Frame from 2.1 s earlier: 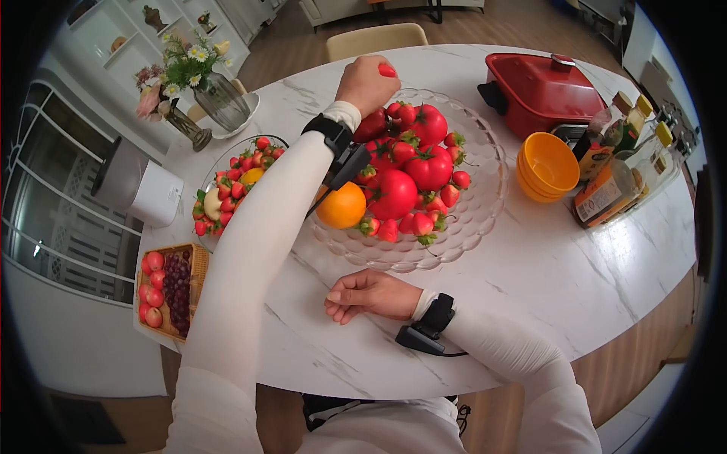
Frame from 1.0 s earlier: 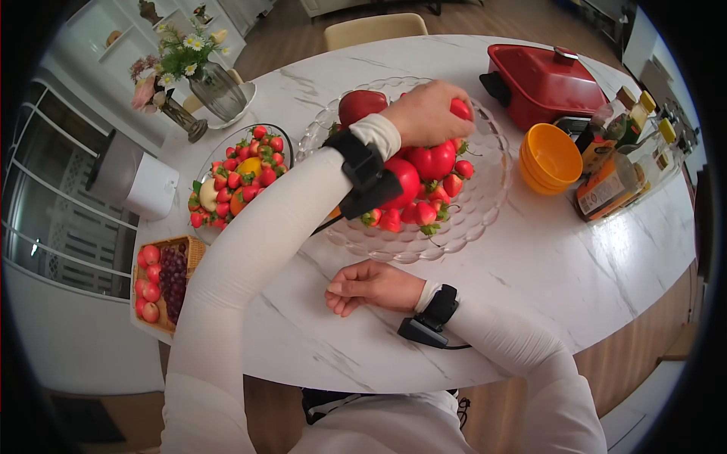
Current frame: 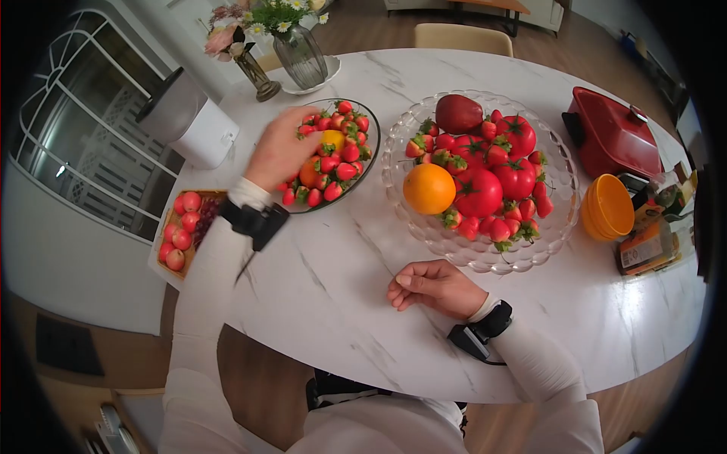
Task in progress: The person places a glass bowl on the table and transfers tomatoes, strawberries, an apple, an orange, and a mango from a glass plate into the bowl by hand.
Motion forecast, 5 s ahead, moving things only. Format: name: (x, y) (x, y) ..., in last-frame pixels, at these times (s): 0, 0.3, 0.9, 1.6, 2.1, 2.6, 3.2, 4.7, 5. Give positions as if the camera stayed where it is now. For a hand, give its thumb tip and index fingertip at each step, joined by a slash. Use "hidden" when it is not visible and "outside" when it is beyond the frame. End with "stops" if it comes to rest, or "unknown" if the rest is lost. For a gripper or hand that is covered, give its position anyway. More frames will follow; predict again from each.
pale yellow pear: (279, 155) (277, 156) (279, 151) (292, 118) (418, 120) (431, 138) stops
left hand: (318, 134)/(316, 111) (270, 184)/(280, 141) (275, 170)/(281, 134) (293, 141)/(284, 103) (415, 155)/(418, 95) (397, 148)/(429, 100) (354, 172)/(358, 134) (356, 198)/(343, 185) (358, 197)/(346, 183)

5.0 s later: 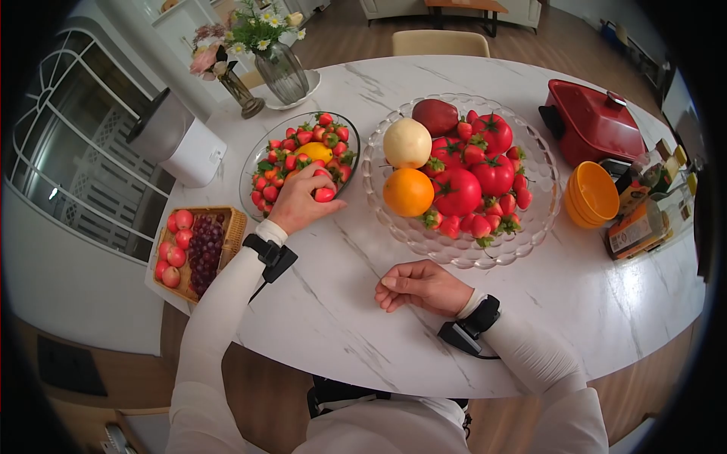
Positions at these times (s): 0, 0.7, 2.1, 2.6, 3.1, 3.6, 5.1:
small dark orange tangerine: (299, 185) (299, 185) (299, 185) (299, 185) (299, 185) (295, 186) (472, 142)
handful of strawberries: (324, 192) (315, 190) (501, 187) (452, 226) hidden hidden hidden
left hand: (341, 205)/(329, 192) (334, 203)/(329, 190) (507, 201)/(515, 178) (339, 189)/(336, 179) (358, 235)/(368, 239) (334, 204)/(352, 203) (321, 199)/(356, 200)

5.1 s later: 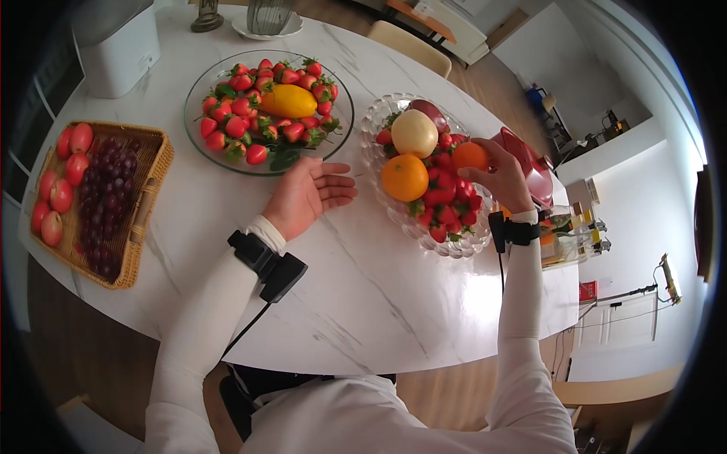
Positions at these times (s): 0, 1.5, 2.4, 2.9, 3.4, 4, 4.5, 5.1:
small dark orange tangerine: (469, 158) hidden (448, 153) stops
yellow mango: (287, 101) (271, 92) (496, 183) (491, 182) (477, 165) (461, 158) stops
handful of strawberries: hidden hidden hidden hidden hidden (311, 90) (311, 90) (287, 103)
right hand: (465, 173)/(476, 144) (284, 106)/(298, 86) (498, 183)/(500, 173) (492, 188)/(497, 172) (483, 165)/(489, 155) (491, 141)/(491, 131) (309, 89)/(311, 55) (275, 127)/(272, 103)

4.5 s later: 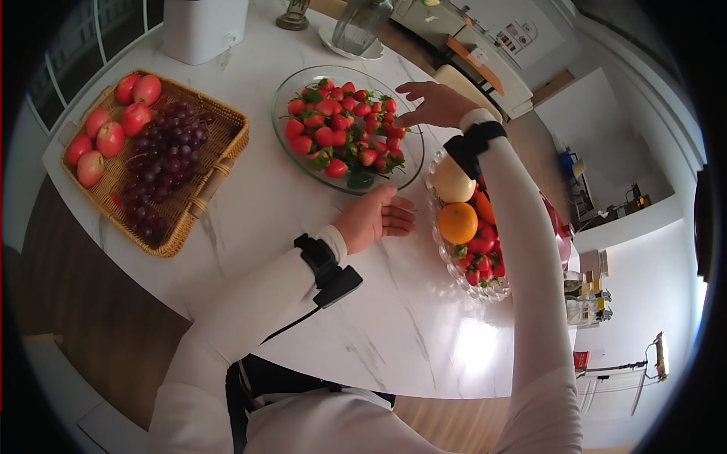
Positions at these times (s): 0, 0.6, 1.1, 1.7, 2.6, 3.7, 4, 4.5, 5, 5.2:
handful of strawberries: (390, 121) (367, 127) (371, 117) (512, 160) (542, 210) (517, 176) hidden hidden hidden hidden
right hand: (397, 123)/(400, 90) (356, 148)/(354, 123) (366, 137)/(361, 113) (497, 172)/(500, 148) (538, 217)/(542, 202) (505, 188)/(504, 170) (473, 156)/(474, 137) (343, 159)/(352, 144) (342, 175)/(341, 156) (347, 172)/(342, 152)

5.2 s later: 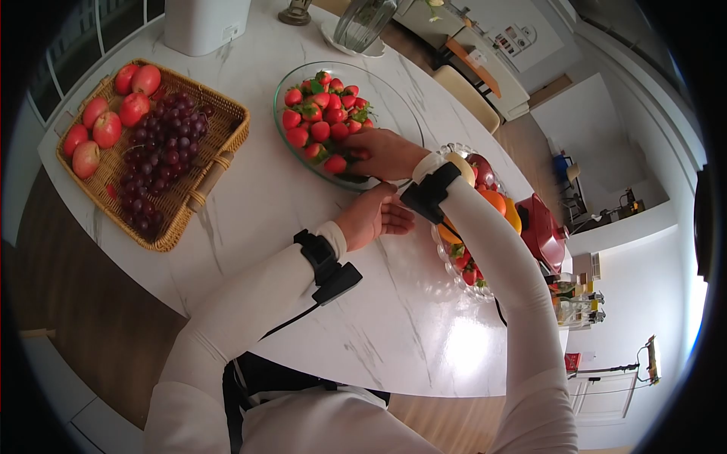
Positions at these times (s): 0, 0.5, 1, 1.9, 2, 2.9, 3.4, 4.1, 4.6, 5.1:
handful of strawberries: (358, 155) (390, 127) (515, 151) (517, 212) (513, 219) (518, 231) hidden hidden hidden hidden
handful of strawberries: hidden hidden hidden hidden hidden (313, 112) (313, 112) (315, 105) (335, 128) (351, 114)
right hand: (348, 169)/(343, 148) (385, 146)/(373, 124) (503, 161)/(500, 139) (508, 225)/(502, 203) (504, 232)/(498, 211) (507, 237)/(505, 214) (515, 182)/(519, 169) (317, 129)/(311, 86) (339, 160)/(319, 128) (358, 134)/(345, 109)

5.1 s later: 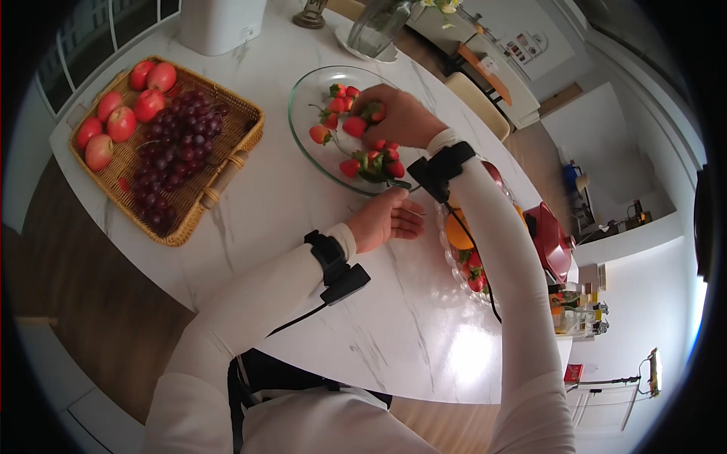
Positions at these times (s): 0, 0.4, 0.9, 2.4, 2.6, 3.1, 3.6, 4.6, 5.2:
handful of strawberries: (365, 119) (485, 118) (523, 185) (545, 220) (542, 222) hidden hidden hidden hidden
handful of strawberries: hidden hidden hidden (387, 125) (387, 125) (387, 125) (371, 111) (372, 145) (367, 152)
right hand: (371, 139)/(358, 114) (484, 133)/(476, 103) (522, 199)/(519, 181) (535, 224)/(535, 217) (532, 230)/(534, 221) (509, 159)/(506, 147) (360, 132)/(365, 102) (368, 159)/(367, 139) (359, 172)/(353, 152)

